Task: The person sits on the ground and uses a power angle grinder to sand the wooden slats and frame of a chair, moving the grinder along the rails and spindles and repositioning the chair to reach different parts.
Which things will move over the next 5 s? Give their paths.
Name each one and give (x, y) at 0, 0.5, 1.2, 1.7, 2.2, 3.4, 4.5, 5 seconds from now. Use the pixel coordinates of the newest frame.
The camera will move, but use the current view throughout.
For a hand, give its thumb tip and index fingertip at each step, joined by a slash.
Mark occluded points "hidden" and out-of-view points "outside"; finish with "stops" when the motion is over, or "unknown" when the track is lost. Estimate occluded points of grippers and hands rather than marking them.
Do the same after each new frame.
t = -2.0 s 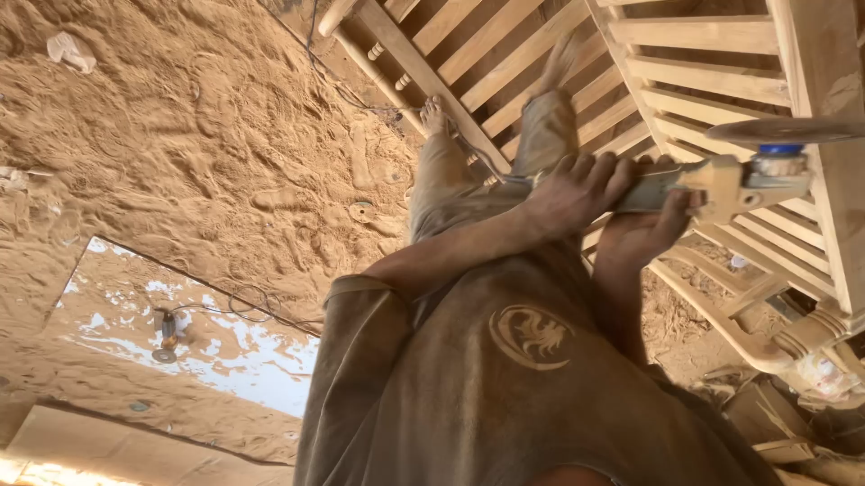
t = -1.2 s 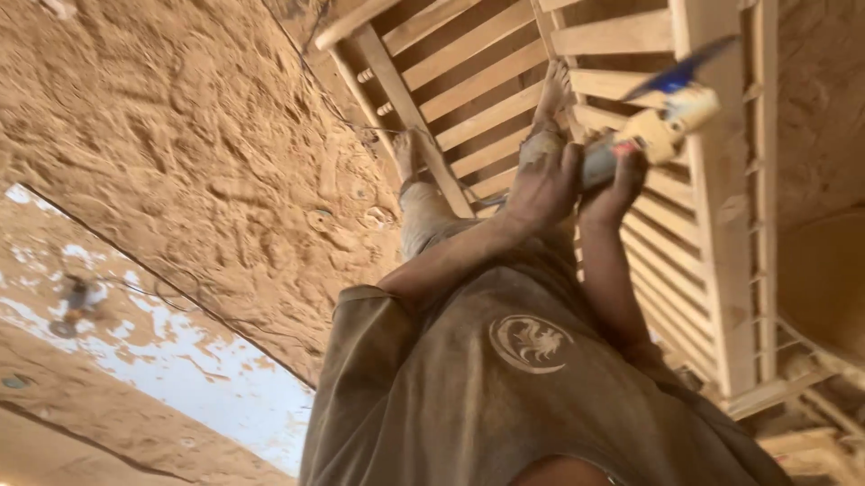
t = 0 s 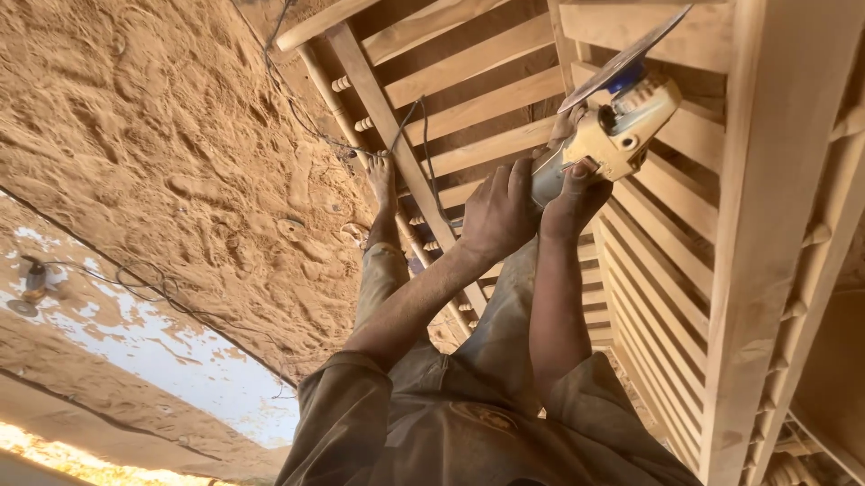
yellow angle grinder with blue sanding disc: (604, 139) (580, 143) (644, 52) outside outside outside outside (654, 9)
left hand: (538, 191)/(526, 159) (515, 197)/(506, 174) (581, 151)/(568, 86) (600, 102)/(567, 26) (619, 89)/(592, 16) (636, 89)/(605, 14) (677, 110)/(641, 33) (633, 113)/(609, 40)
right hand: (585, 156)/(578, 155) (553, 169)/(576, 144) (563, 91)/(624, 32) (558, 35)/outside (581, 22)/outside (601, 18)/outside (637, 16)/outside (599, 45)/outside

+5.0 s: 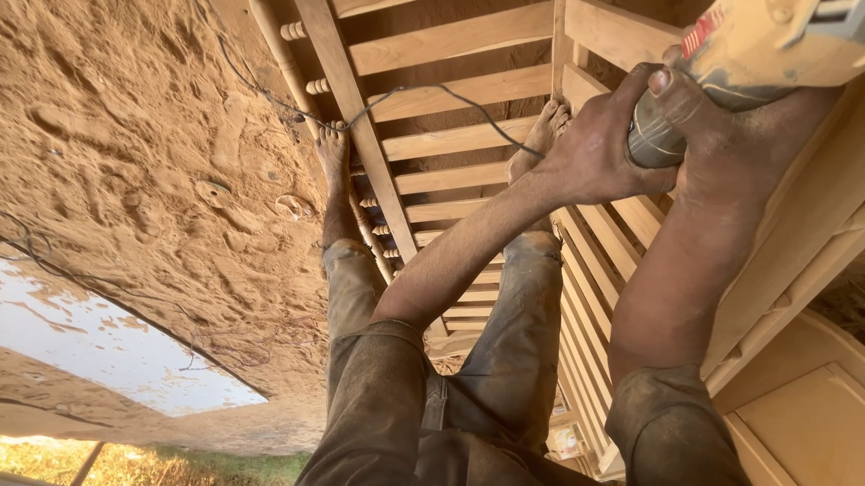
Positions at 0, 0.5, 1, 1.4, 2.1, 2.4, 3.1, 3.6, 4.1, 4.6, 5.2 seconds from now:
yellow angle grinder with blue sanding disc: (743, 57) (755, 48) (725, 34) (762, 18) (697, 39) (684, 74) (586, 80) (572, 61) (574, 68) (594, 46) (581, 92)
left hand: (674, 173)/(666, 75) (654, 148)/(670, 37) (633, 129)/(655, 13) (657, 135)/outside (646, 140)/(662, 32) (606, 146)/(612, 62) (554, 181)/(508, 138) (553, 169)/(504, 139) (556, 174)/(505, 150) (574, 168)/(516, 144) (555, 198)/(510, 165)
right hand: (665, 87)/(768, 19) (672, 63)/outside (641, 46)/outside (670, 49)/outside (614, 45)/outside (600, 98)/(684, 37) (541, 160)/(567, 94) (543, 150)/(567, 67) (539, 163)/(556, 86) (560, 151)/(563, 78) (554, 173)/(558, 123)

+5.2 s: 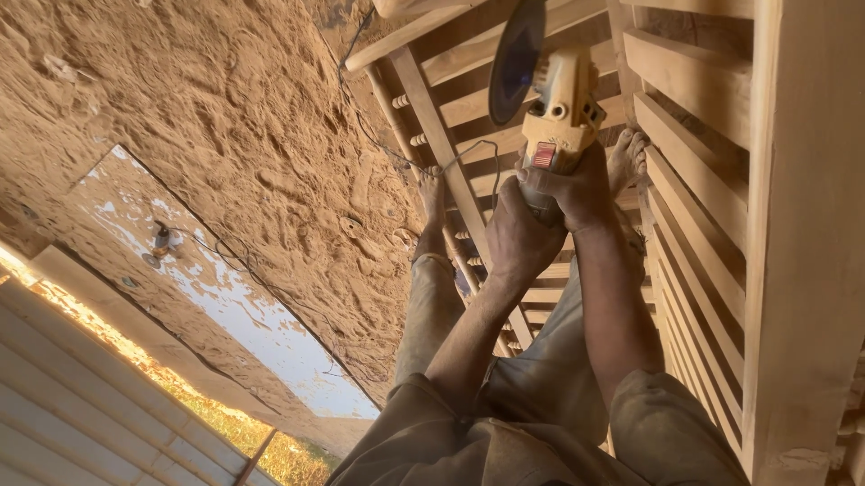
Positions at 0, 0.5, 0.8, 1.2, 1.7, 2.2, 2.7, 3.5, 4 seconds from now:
yellow angle grinder with blue sanding disc: (557, 113) (579, 131) (629, 93) (644, 50) (644, 56) (641, 62) (635, 54) (657, 70) (644, 38)
left hand: (561, 204)/(517, 177) (542, 227)/(528, 163) (574, 171)/(564, 103) (599, 148)/(598, 65) (608, 158)/(598, 53) (599, 141)/(594, 64) (608, 129)/(597, 54) (604, 164)/(598, 88) (602, 109)/(585, 39)
right hand: (524, 175)/(531, 138) (518, 192)/(554, 127) (543, 130)/(611, 75) (556, 86)/(635, 25) (561, 87)/(622, 37) (565, 95)/(646, 32) (557, 82)/(614, 23) (567, 111)/(641, 52) (570, 79)/(620, 18)

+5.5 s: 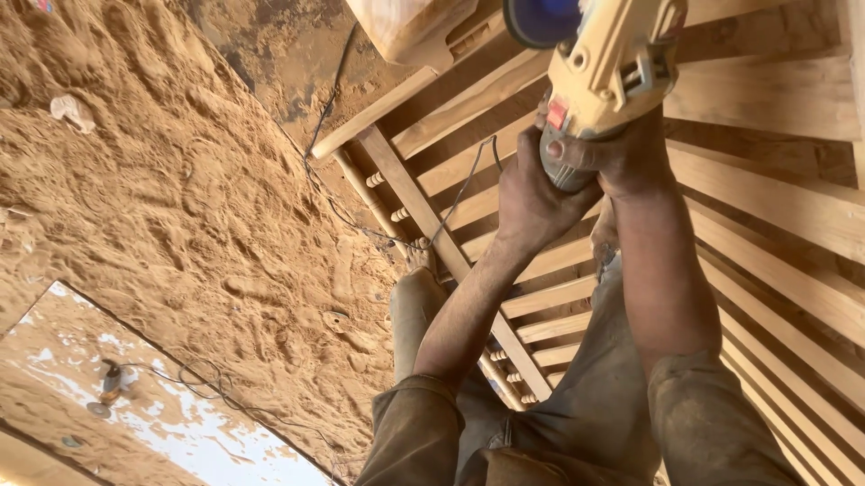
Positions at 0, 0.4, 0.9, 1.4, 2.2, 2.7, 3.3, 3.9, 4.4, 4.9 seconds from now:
yellow angle grinder with blue sanding disc: (600, 78) (589, 85) (602, 80) (578, 73) (613, 68) (636, 50) (609, 11) (607, 29) (596, 31) (574, 38)
left hand: (603, 177)/(546, 128) (595, 181)/(542, 141) (582, 154)/(542, 109) (584, 134)/(540, 71) (576, 131)/(548, 82) (573, 125)/(550, 74) (577, 69)/(551, 11) (592, 80)/(571, 10) (614, 53)/outside (583, 69)/(548, 8)
right hand: (553, 147)/(572, 67) (553, 148)/(571, 72) (550, 139)/(578, 58) (536, 115)/(570, 43) (549, 116)/(580, 52) (557, 108)/(606, 37) (554, 56)/outside (557, 62)/(591, 28) (580, 32)/(604, 12) (553, 56)/(569, 25)

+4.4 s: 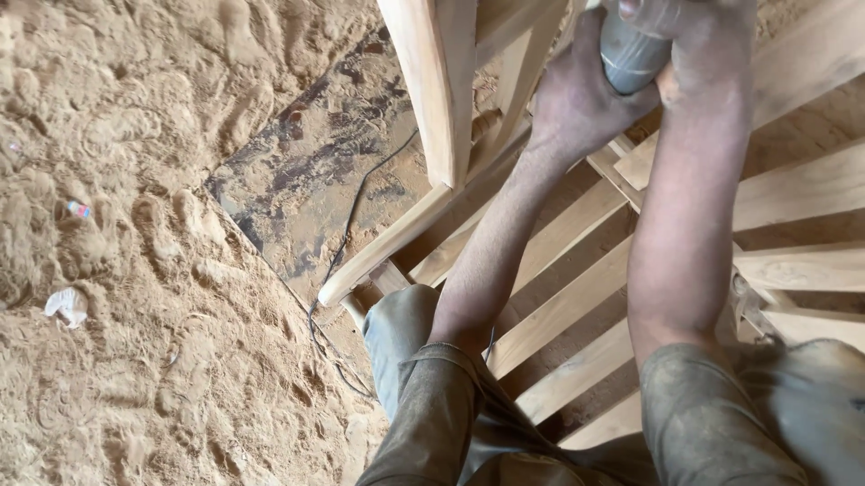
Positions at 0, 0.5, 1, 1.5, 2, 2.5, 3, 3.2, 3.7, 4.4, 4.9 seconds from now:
yellow angle grinder with blue sanding disc: (635, 38) (614, 42) (608, 44) (598, 37) (567, 42) (580, 15) (595, 44) (572, 45) (573, 34) (551, 29) (577, 26)
left hand: (655, 79)/(600, 2) (627, 99)/(568, 47) (612, 106)/(557, 64) (585, 133)/(531, 91) (560, 129)/(506, 86) (583, 97)/(524, 56) (599, 118)/(540, 64) (585, 101)/(523, 42) (567, 113)/(514, 59) (541, 104)/(496, 57) (582, 120)/(521, 57)
right hand: (627, 8)/outside (606, 31)/(613, 3) (610, 36)/outside (583, 67)/(568, 19) (559, 72)/(541, 20) (581, 12)/outside (599, 44)/(593, 0) (572, 38)/outside (562, 54)/outside (544, 51)/outside (571, 47)/(569, 1)

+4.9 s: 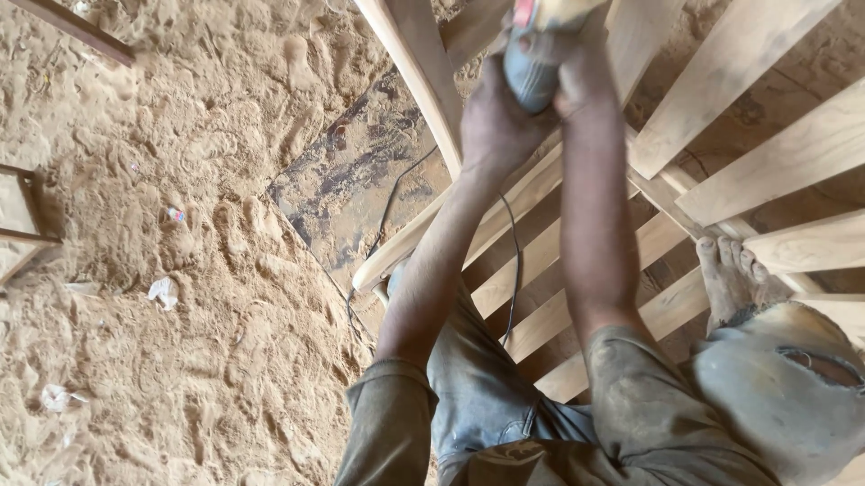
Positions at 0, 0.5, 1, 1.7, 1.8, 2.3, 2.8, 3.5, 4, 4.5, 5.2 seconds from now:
yellow angle grinder with blue sanding disc: (541, 30) (559, 26) outside outside outside (539, 31) (523, 37) outside (531, 74) outside (542, 53)
left hand: (561, 110)/(503, 60) (581, 115)/(518, 77) (574, 129)/(511, 79) (514, 85)/(455, 70) (501, 107)/(450, 84) (502, 140)/(454, 92) (486, 123)/(438, 98) (485, 121)/(435, 81) (507, 157)/(451, 140) (514, 105)/(449, 77) (499, 152)/(466, 94)
right hand: (527, 47)/(527, 10) (547, 35)/(540, 1) outside outside outside (479, 21)/(501, 9) (464, 19)/(487, 15) outside (492, 63)/(496, 63) outside (488, 30)/(517, 23)

